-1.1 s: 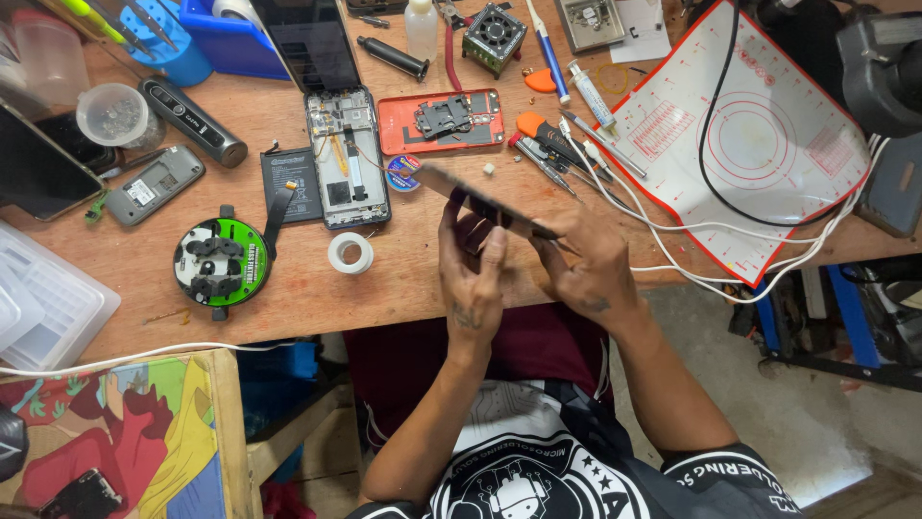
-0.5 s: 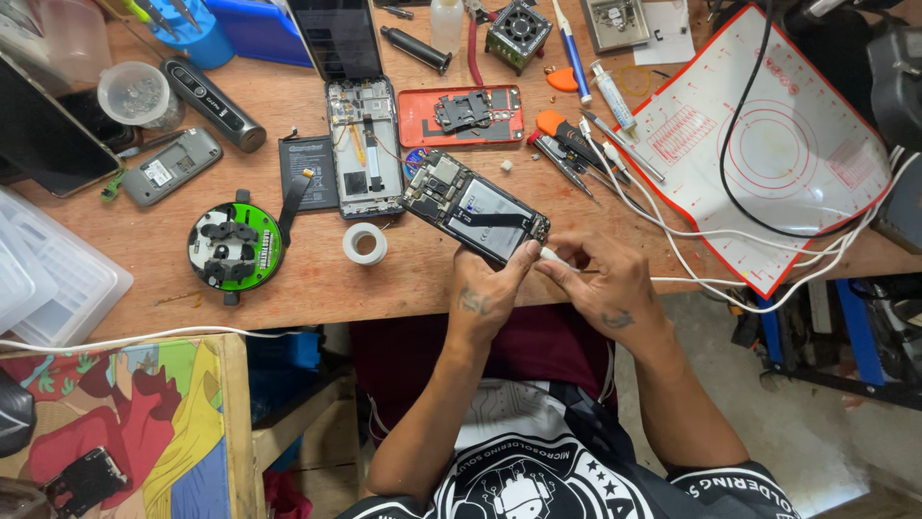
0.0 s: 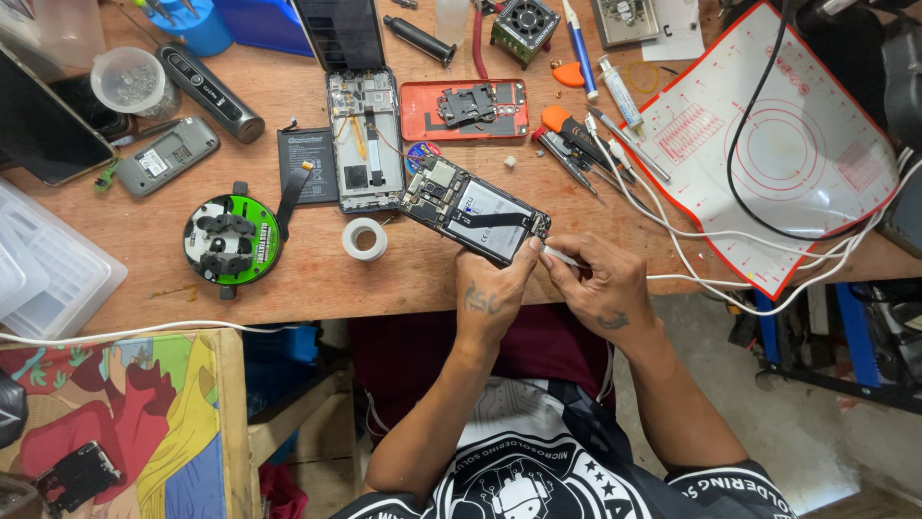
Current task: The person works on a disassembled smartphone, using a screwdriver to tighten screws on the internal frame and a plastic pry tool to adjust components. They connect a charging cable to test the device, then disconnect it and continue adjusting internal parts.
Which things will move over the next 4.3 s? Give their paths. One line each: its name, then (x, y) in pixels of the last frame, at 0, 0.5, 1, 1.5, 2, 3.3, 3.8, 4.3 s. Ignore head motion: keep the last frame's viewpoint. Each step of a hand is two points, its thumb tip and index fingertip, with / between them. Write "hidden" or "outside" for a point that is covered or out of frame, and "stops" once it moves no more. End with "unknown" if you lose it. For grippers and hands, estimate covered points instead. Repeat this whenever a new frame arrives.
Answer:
disassembled smartphone with exposed board and battery: (474, 211) (470, 214) (484, 215) (498, 219) (491, 232) (501, 247) stops
white charging cable: (706, 285) (701, 284) (707, 279) (657, 254) stops
left hand: (536, 239)/(537, 240) (533, 239)/(536, 236) (540, 262)/(535, 248) (527, 255)/(514, 234) (495, 243)/(480, 193) (497, 256)/(494, 200) (482, 217)/(496, 220) (469, 220)/(491, 216)
right hand: (545, 257)/(553, 240) (545, 254)/(554, 240) (605, 198)/(619, 177) (520, 218)/(510, 187) (529, 200)/(540, 203) (522, 162)/(527, 217) (605, 149)/(561, 211) (599, 122)/(565, 221)

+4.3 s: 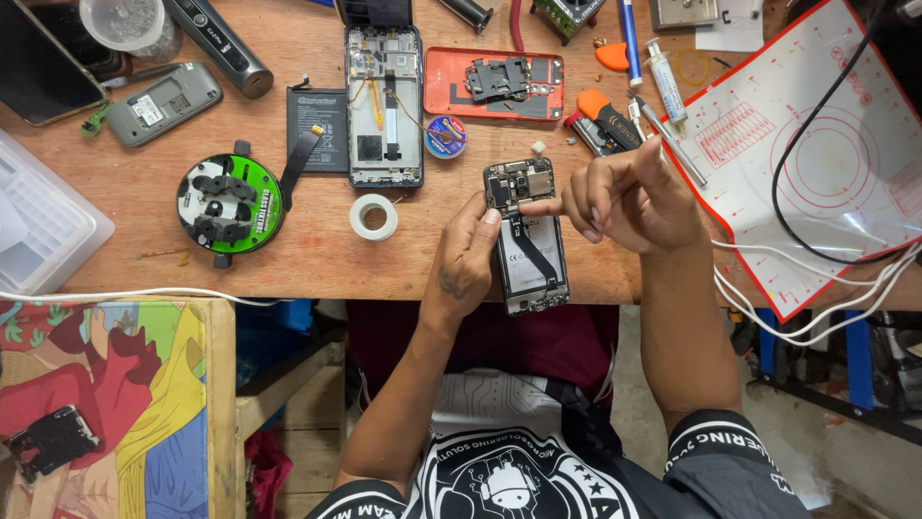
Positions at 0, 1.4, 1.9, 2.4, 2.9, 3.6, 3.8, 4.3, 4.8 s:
right hand: (665, 122)/(605, 227) (684, 136)/(632, 217) (671, 181)/(611, 223) (652, 153)/(600, 203) (659, 202)/(588, 227) (637, 168)/(578, 199) (625, 194)/(570, 208) (611, 270)/(548, 246) (629, 128)/(629, 114)

